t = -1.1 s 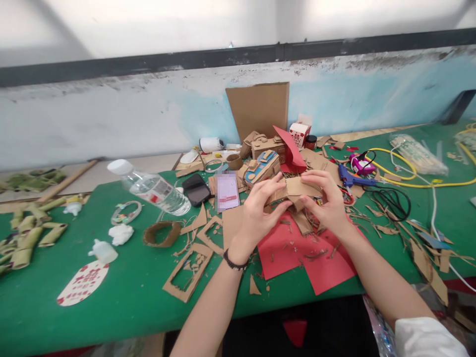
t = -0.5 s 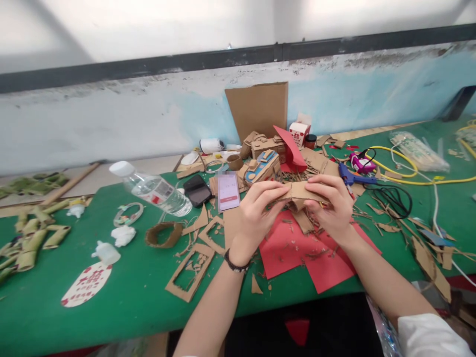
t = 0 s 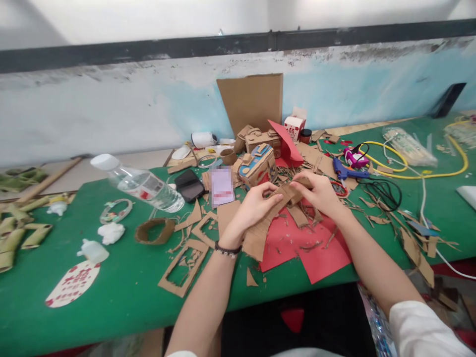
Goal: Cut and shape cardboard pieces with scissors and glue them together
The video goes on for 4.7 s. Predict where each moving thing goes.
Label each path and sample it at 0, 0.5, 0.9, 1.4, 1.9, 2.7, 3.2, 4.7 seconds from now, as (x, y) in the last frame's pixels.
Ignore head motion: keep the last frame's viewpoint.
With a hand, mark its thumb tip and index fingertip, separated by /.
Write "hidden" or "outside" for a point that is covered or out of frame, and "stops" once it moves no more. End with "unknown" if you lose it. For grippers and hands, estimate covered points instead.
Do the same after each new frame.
corrugated cardboard strip: (271, 212) (267, 214) (269, 212) (272, 210) (274, 211) (277, 212) (282, 205) (284, 204)
blue hot glue gun: (347, 172) (347, 172) (347, 172) (347, 172) (347, 172) (342, 172) hidden (296, 187)
left hand: (285, 195)/(282, 195) (282, 198)/(280, 199) (280, 195)/(277, 190) (282, 195)/(280, 181) (283, 194)/(282, 183) (288, 198)/(281, 184) (281, 186)/(275, 176) (279, 186)/(274, 193)
right hand: (291, 184)/(291, 184) (287, 187)/(288, 185) (302, 174)/(298, 166) (320, 161)/(313, 160) (291, 184)/(295, 185) (345, 177)/(345, 169) unknown

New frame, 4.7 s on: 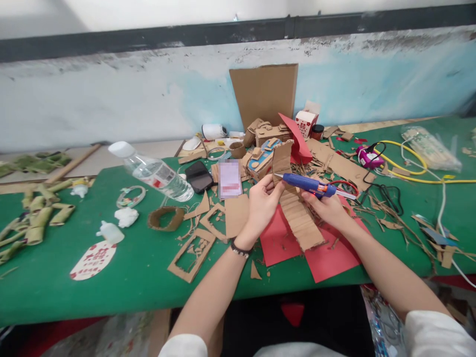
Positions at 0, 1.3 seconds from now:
left hand: (289, 182)/(282, 189) (289, 181)/(287, 180)

